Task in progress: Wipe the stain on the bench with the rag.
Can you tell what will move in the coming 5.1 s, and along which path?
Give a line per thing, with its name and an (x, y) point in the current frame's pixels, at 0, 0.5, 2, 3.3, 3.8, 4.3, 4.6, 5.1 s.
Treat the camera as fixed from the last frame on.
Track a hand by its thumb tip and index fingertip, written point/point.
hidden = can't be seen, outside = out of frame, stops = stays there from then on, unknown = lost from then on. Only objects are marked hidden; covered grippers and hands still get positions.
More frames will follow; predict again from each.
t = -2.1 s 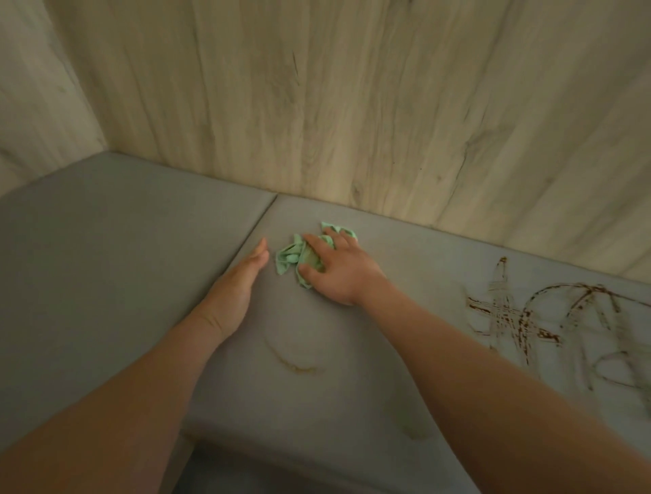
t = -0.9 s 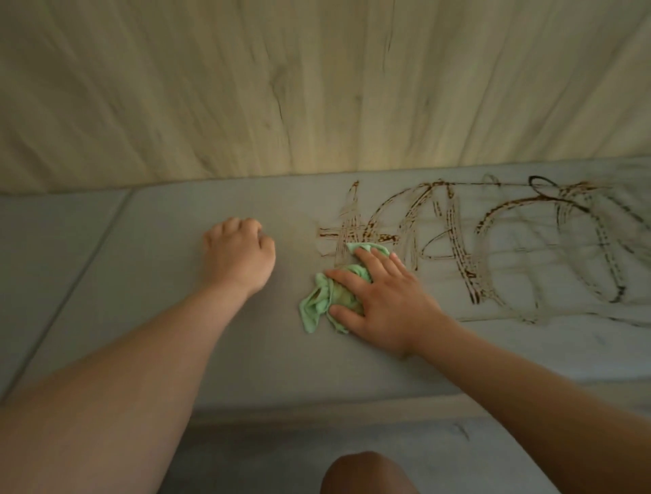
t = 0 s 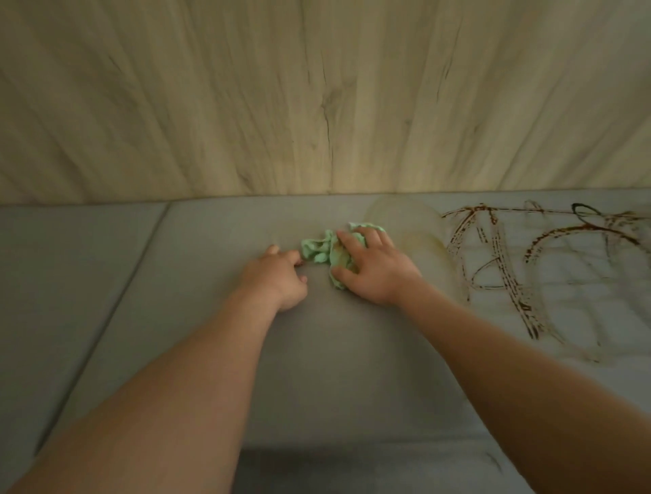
green cleaning rag: (341, 252) (402, 356) (486, 205) (526, 301) (640, 298) outside outside outside
left hand: (307, 275)/(300, 257) (314, 276)/(303, 260) (394, 298)/(387, 253) (391, 283)/(388, 268) (636, 304)/(625, 273) (635, 295)/(644, 289) outside outside
right hand: (335, 266)/(341, 227) (407, 381)/(400, 330) (486, 218)/(498, 193) (566, 321)/(561, 294) outside outside outside outside

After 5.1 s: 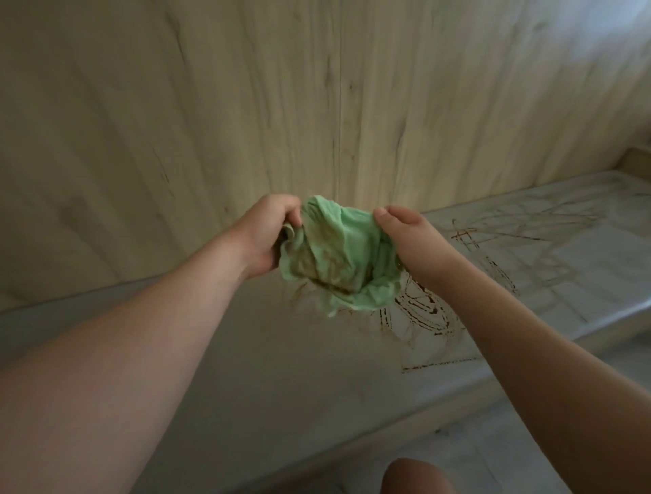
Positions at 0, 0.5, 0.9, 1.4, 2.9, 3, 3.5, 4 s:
green cleaning rag: (340, 254) (346, 271) (350, 347) (350, 351) (361, 368) (370, 364) (341, 300) (333, 274)
left hand: (303, 228)/(311, 231) (299, 251)/(308, 254) (306, 305)/(292, 276) (344, 336)/(339, 328) (305, 324)/(312, 347) (293, 314)/(290, 332) (262, 336)/(231, 303) (254, 343)/(220, 296)
right hand: (378, 205)/(368, 227) (419, 200)/(399, 212) (405, 287)/(410, 271) (386, 332)/(393, 329) (381, 328)/(393, 339) (353, 344)/(387, 331) (306, 305)/(340, 271) (302, 258)/(334, 242)

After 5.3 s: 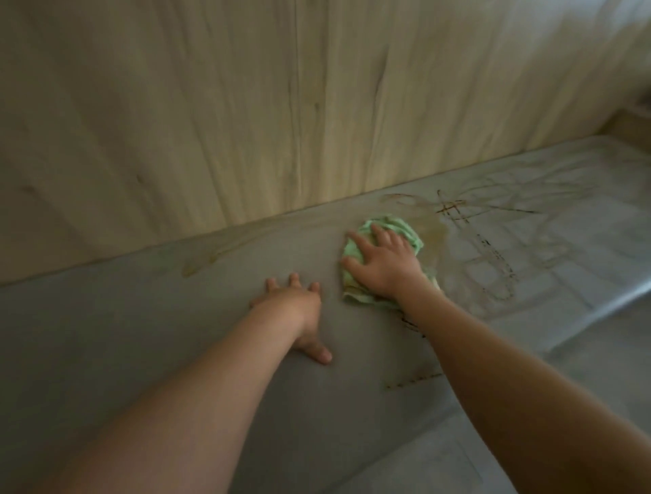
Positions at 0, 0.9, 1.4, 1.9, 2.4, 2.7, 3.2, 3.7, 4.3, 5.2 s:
green cleaning rag: (384, 261) (501, 324) (507, 266) (465, 233) (436, 205) (415, 239) (526, 302) (597, 291) (593, 246) (464, 203)
left hand: (328, 359)/(312, 276) (336, 361)/(311, 286) (390, 327)/(355, 270) (389, 331)/(350, 270) (383, 330)/(348, 262) (380, 327)/(347, 260) (394, 335)/(339, 284) (488, 293)/(442, 246) (479, 295)/(441, 240) (473, 292)/(437, 240)
right hand: (344, 257)/(352, 229) (465, 314)/(462, 279) (471, 246)/(486, 230) (436, 216)/(452, 202) (410, 191)/(435, 181) (386, 240)/(381, 217) (490, 287)/(500, 262) (568, 259)/(609, 255) (562, 223)/(598, 218) (443, 208)/(428, 191)

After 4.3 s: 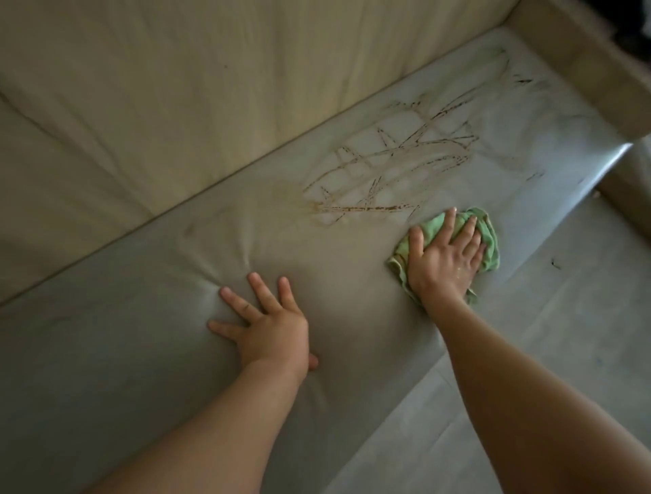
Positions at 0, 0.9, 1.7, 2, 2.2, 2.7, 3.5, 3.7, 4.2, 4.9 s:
green cleaning rag: (445, 255) (304, 210) (353, 178) (369, 151) (413, 128) (493, 149) (580, 146) (581, 125) (517, 69) (484, 93)
left hand: (317, 354)/(276, 275) (312, 347)/(270, 276) (312, 350)/(272, 272) (320, 326)/(272, 284) (343, 210)/(321, 223) (427, 188)/(411, 178) (465, 168)/(420, 125) (459, 173)/(416, 130) (459, 168)/(415, 131) (459, 167)/(414, 130)
right hand: (417, 227)/(457, 210) (272, 232)/(254, 195) (324, 187)/(316, 155) (341, 158)/(333, 128) (385, 123)/(388, 95) (467, 153)/(463, 125) (555, 142)/(569, 119) (557, 112)/(591, 94) (496, 61)/(520, 38) (467, 102)/(459, 74)

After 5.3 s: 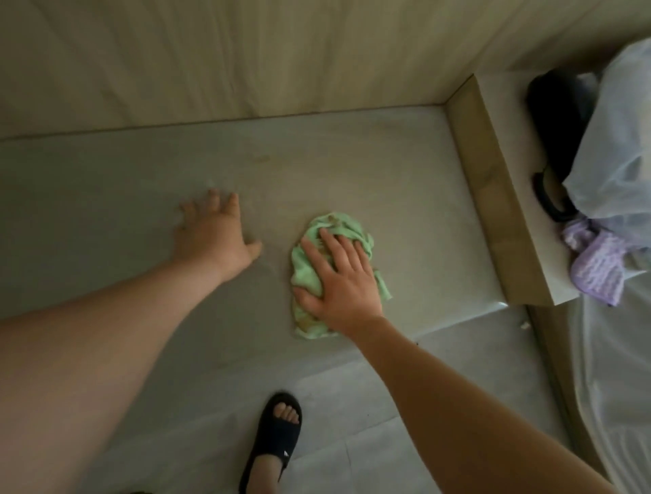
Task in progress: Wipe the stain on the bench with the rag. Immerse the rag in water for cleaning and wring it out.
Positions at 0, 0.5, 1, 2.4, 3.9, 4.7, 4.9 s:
green cleaning rag: (334, 274) (214, 319) outside hidden hidden hidden hidden
left hand: (262, 245)/(227, 193) (33, 369)/(38, 355) outside unknown
right hand: (300, 287)/(311, 242) (192, 323)/(205, 296) outside unknown

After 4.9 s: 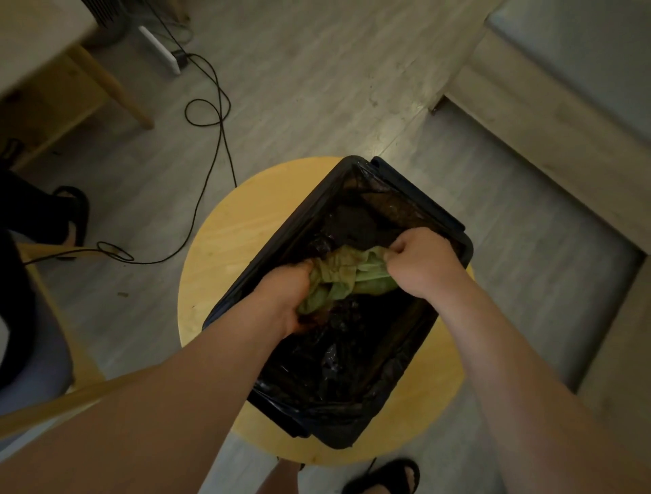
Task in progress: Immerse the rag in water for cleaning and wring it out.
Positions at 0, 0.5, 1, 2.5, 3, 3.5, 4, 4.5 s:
green cleaning rag: (346, 275) (328, 275) (335, 275) (336, 264) (329, 279) (330, 282) (331, 285) (339, 282)
left hand: (317, 259)/(329, 272) (329, 262)/(348, 271) (323, 267)/(345, 265) (345, 281)/(329, 253) (326, 268)/(344, 266) (339, 262)/(353, 260) (336, 257)/(361, 276) (337, 265)/(354, 266)
right hand: (388, 254)/(392, 272) (326, 257)/(319, 273) (351, 239)/(347, 262) (350, 248)/(362, 240) (335, 256)/(325, 261) (344, 235)/(342, 279) (329, 248)/(322, 275) (359, 233)/(355, 256)

